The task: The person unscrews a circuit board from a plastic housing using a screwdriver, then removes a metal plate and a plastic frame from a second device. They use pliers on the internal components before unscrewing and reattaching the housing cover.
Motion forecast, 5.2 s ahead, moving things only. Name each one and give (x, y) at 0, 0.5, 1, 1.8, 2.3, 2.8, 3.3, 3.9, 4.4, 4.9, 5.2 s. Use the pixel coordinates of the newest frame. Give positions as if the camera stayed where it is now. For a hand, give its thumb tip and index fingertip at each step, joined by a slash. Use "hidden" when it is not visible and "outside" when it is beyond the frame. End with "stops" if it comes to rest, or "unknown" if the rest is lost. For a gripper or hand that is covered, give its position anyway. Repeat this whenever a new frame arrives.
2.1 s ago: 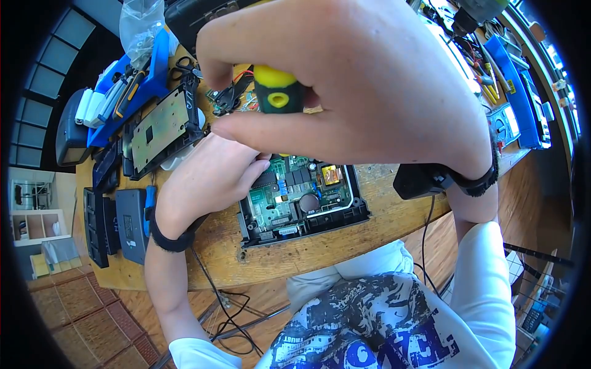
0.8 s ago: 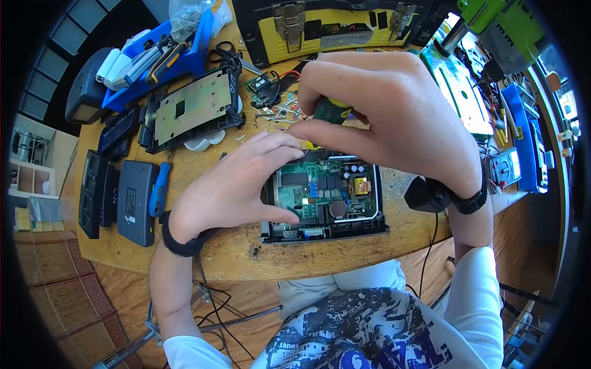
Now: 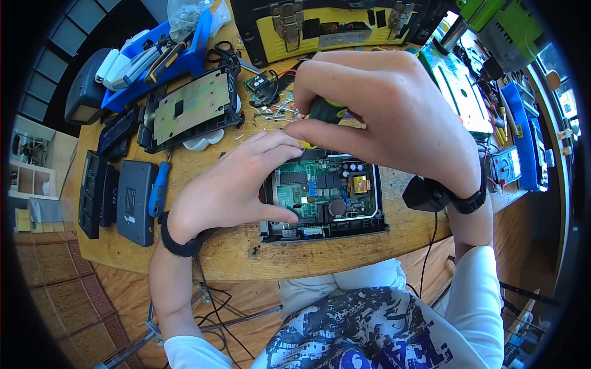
green and yellow screwdriver: (324, 113) (306, 130) (305, 139) (296, 143) (290, 145) (287, 142) (287, 148) (295, 130) (286, 136) (293, 137) (292, 138)
left hand: (292, 217)/(294, 155) (292, 216)/(295, 154) (296, 165)/(293, 122) (293, 244)/(286, 161) (290, 237)/(271, 177) (292, 234)/(272, 183) (291, 235)/(278, 176) (291, 238)/(276, 165) (290, 238)/(284, 161) (293, 239)/(288, 158) (289, 241)/(295, 157)
right hand: (300, 131)/(315, 102) (302, 143)/(299, 116) (290, 159)/(308, 121) (296, 162)/(295, 132) (287, 139)/(303, 115) (295, 159)/(283, 119) (296, 150)/(287, 117) (297, 141)/(287, 105) (287, 136)/(283, 107) (296, 141)/(285, 113) (311, 142)/(299, 116)

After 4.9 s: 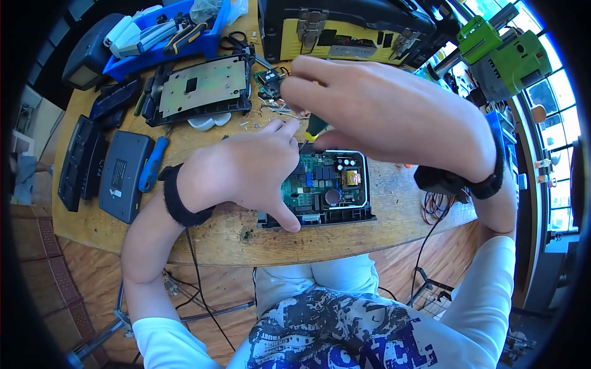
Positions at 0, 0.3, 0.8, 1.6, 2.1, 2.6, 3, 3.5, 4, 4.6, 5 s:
green and yellow screwdriver: (316, 125) (314, 127) (311, 129) (306, 127) (303, 132) (299, 132) (308, 125) (314, 131) (322, 144) (320, 137) (324, 132)
left hand: (291, 223)/(292, 148) (285, 225)/(298, 148) (286, 223)/(293, 152) (287, 219)/(277, 155) (291, 220)/(274, 167) (292, 220)/(275, 160) (288, 222)/(271, 161) (285, 219)/(298, 137) (281, 225)/(296, 145) (285, 228)/(296, 139) (282, 222)/(305, 139)
right hand: (316, 129)/(315, 104) (326, 133)/(323, 109) (318, 142)/(317, 112) (312, 145)/(314, 116) (317, 142)/(308, 119) (295, 147)/(302, 118) (316, 140)/(306, 113) (338, 138)/(319, 114) (371, 138)/(362, 114) (363, 149)/(358, 126) (362, 150)/(358, 126)

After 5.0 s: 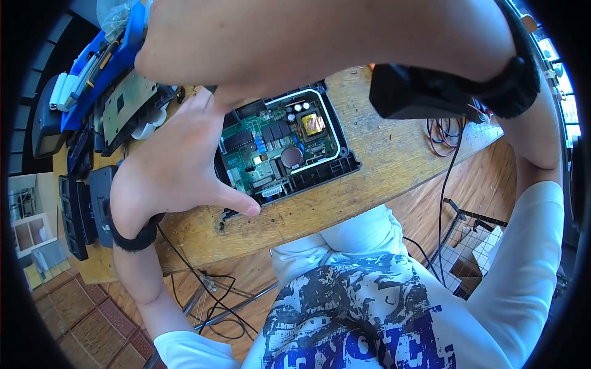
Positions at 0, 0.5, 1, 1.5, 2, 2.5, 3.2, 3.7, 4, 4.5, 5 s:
green and yellow screwdriver: (211, 89) (203, 93) (196, 97) (190, 100) (250, 46) (310, 9) (324, 64) hidden hidden hidden (354, 62)
left hand: (242, 205)/(237, 102) (248, 210)/(242, 91) (247, 209)/(246, 109) (247, 210)/(204, 136) (250, 212)/(218, 127) (248, 213)/(209, 124) (249, 214)/(206, 128) (344, 75)/outside unknown
right hand: (281, 87)/(259, 59) (263, 95)/(241, 68) (241, 104)/(218, 81) (222, 91)/(201, 70) (240, 94)/(222, 71) (310, 34)/(310, 15) (334, 59)/(316, 39) outside/(204, 19) outside outside outside

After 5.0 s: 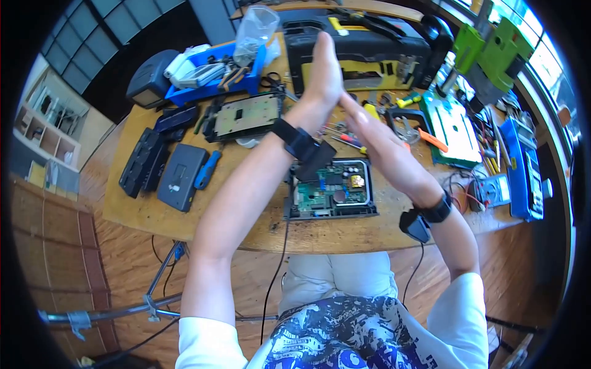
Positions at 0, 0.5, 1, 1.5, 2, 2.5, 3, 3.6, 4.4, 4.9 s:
left hand: (313, 26)/(325, 41) (362, 75)/(375, 77) (403, 124)/(407, 145) (324, 148)/(327, 125) (289, 133)/(291, 113) (326, 118)/(329, 101) (309, 113)/(318, 103) (291, 104)/(309, 109) (275, 96)/(313, 106) (260, 92)/(315, 99)
right hand: (360, 114)/(339, 92) (377, 111)/(386, 66) (359, 143)/(345, 84) (399, 94)/(388, 80) (371, 111)/(361, 100) (384, 107)/(364, 113) (379, 110)/(376, 134) (390, 100)/(363, 111) (384, 103)/(370, 124) (309, 156)/(289, 115)

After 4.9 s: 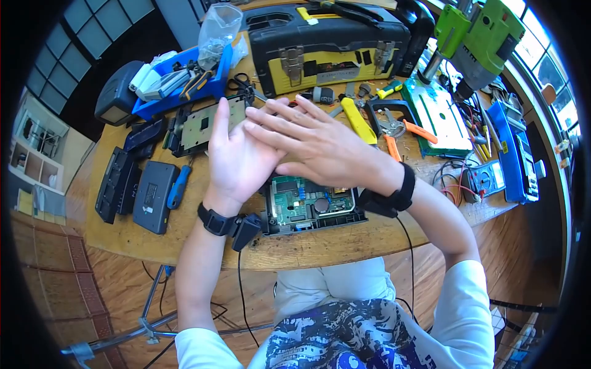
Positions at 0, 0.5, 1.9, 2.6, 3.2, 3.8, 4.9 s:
brass-colored metal plate: (203, 125) (203, 125) (324, 110) (326, 113) (320, 124) (309, 130) (298, 137)
black plastic housing cover: (198, 136) (198, 136) (214, 124) (210, 138) (257, 160) (295, 149) (293, 151)
left hand: (219, 98)/(284, 98) (209, 123)/(208, 97) (179, 120)/(167, 115) (173, 133)/(164, 146) (206, 141)/(203, 130) (228, 132)/(212, 110) (234, 134)/(218, 116)
right hand: (281, 165)/(253, 120) (333, 118)/(316, 91) (356, 117)/(356, 126) (358, 117)/(357, 127) (359, 127)/(358, 137) (351, 135)/(355, 149) (336, 140)/(340, 147)

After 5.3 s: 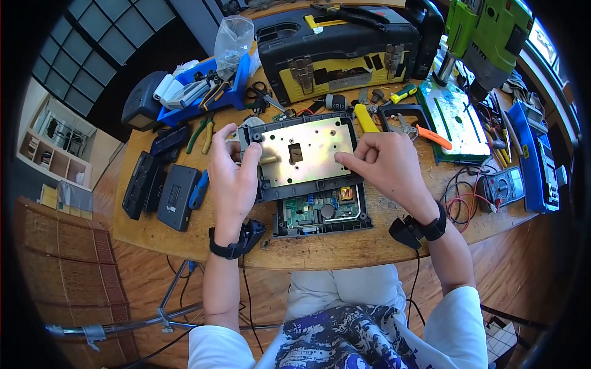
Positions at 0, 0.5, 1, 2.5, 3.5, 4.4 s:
brass-colored metal plate: (307, 151) (316, 155) (314, 157) (337, 159) (322, 141) (307, 119)
black plastic housing cover: (299, 162) (310, 159) (307, 144) (331, 149) (331, 104) (317, 110)
left hand: (252, 144)/(237, 126) (258, 145)/(243, 125) (289, 161)/(245, 127) (308, 161)/(297, 149) (291, 155)/(286, 130) (296, 132)/(274, 125)
right hand: (340, 159)/(363, 164) (341, 152)/(351, 127) (338, 158)/(350, 129) (359, 122)/(353, 134) (364, 115)/(353, 118) (347, 139)/(342, 119)

